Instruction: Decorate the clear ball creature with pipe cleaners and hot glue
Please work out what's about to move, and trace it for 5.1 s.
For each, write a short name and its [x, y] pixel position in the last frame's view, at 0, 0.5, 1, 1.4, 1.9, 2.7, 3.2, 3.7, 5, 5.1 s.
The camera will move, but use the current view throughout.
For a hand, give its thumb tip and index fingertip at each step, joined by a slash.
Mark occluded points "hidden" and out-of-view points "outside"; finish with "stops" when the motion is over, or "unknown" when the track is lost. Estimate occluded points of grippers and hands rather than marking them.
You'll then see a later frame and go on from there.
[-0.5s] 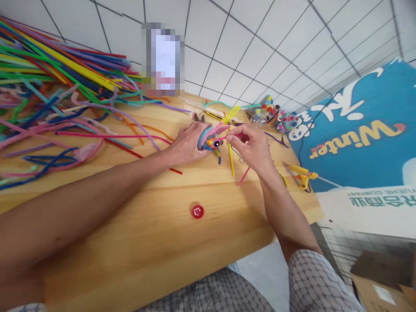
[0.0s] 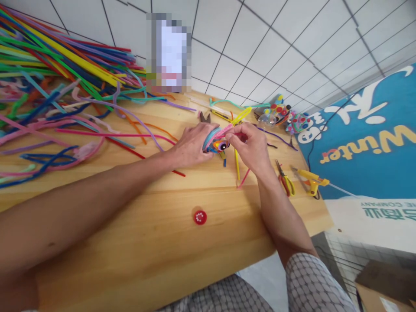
short pink pipe cleaner: [246, 174] [246, 175] [246, 177] [249, 179] [230, 133] stops
left hand: [212, 152]/[221, 128] [214, 153]/[222, 127] [216, 138]/[222, 128] [215, 138]/[219, 129] stops
right hand: [228, 135]/[226, 138] [227, 135]/[226, 136] [228, 135]/[226, 138] [229, 136]/[226, 133] [241, 139]/[229, 138] [232, 143]/[221, 138] [233, 141]/[227, 138] [231, 144]/[223, 134] [221, 151]/[218, 137] [221, 152]/[218, 137]

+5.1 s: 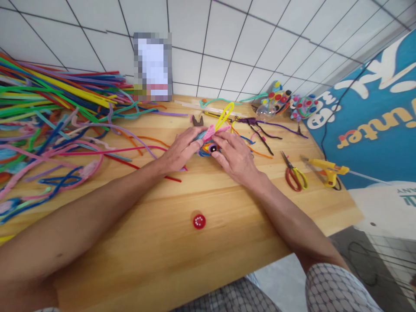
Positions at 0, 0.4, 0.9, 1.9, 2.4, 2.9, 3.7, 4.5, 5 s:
short pink pipe cleaner: [222, 130] [222, 131] [221, 131] hidden hidden hidden [241, 185] [233, 176] [232, 175]
right hand: [212, 153]/[208, 139] [211, 154]/[207, 140] [209, 156]/[205, 140] [213, 155]/[214, 136] [213, 153]/[211, 140] [213, 154]/[209, 138] [218, 150]/[208, 142] [214, 147]/[214, 143] [216, 149]/[217, 143]

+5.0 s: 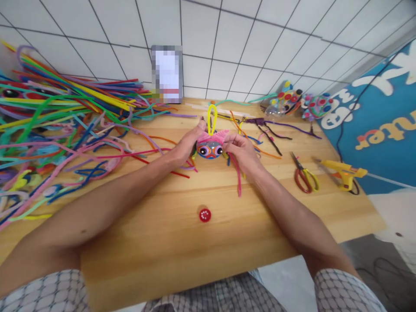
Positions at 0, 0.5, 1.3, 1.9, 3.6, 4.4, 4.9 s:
ball creature with pink ears and yellow loop: [210, 146] [211, 147] [212, 149] [213, 150] [204, 81] [201, 100] [212, 98]
short pink pipe cleaner: [238, 173] [238, 173] [241, 173] [242, 175] [254, 93] [243, 107] [262, 114]
red and yellow scissors: [303, 174] [303, 174] [303, 174] [303, 174] [391, 138] [257, 154] [259, 148]

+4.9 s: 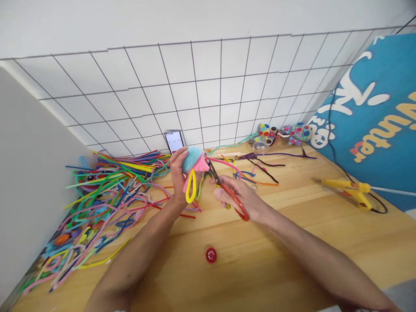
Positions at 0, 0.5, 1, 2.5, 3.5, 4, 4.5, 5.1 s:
ball creature with pink ears and yellow loop: [194, 162] [200, 166] [202, 167] [206, 168] [212, 181] [212, 194] stops
short pink pipe cleaner: [228, 164] [231, 170] [233, 171] [247, 181] stops
red and yellow scissors: [226, 188] [226, 191] [227, 190] [228, 188] [277, 185] stops
left hand: [200, 168]/[187, 153] [207, 173]/[193, 156] [210, 176]/[197, 158] [214, 179]/[201, 160] [213, 174]/[213, 174] [215, 190]/[215, 183] [214, 188]/[216, 188] [209, 185]/[216, 189]
right hand: [210, 193]/[209, 187] [209, 192]/[213, 189] [209, 190]/[214, 188] [209, 186]/[221, 192] [283, 189]/[279, 184] [228, 193]/[224, 185] [224, 195]/[218, 186] [224, 197]/[215, 188]

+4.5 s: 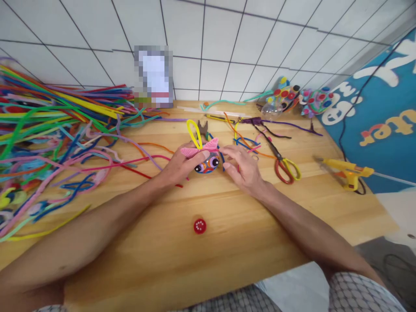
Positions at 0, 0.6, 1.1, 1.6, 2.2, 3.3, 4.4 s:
left hand: [213, 154]/[214, 153] [207, 149]/[212, 154] [191, 142]/[211, 149] [208, 149]/[211, 151] [212, 150]/[209, 147] [201, 143]/[207, 151] [201, 150]/[197, 158]

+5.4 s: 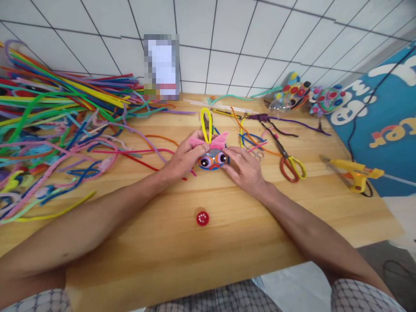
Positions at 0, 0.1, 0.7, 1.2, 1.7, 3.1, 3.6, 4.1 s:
left hand: [212, 146]/[214, 141] [214, 146]/[214, 138] [212, 146]/[209, 142] [208, 149]/[211, 142] [204, 153]/[210, 144] [218, 155]/[217, 148] [218, 159]/[215, 155] [219, 155]/[211, 150]

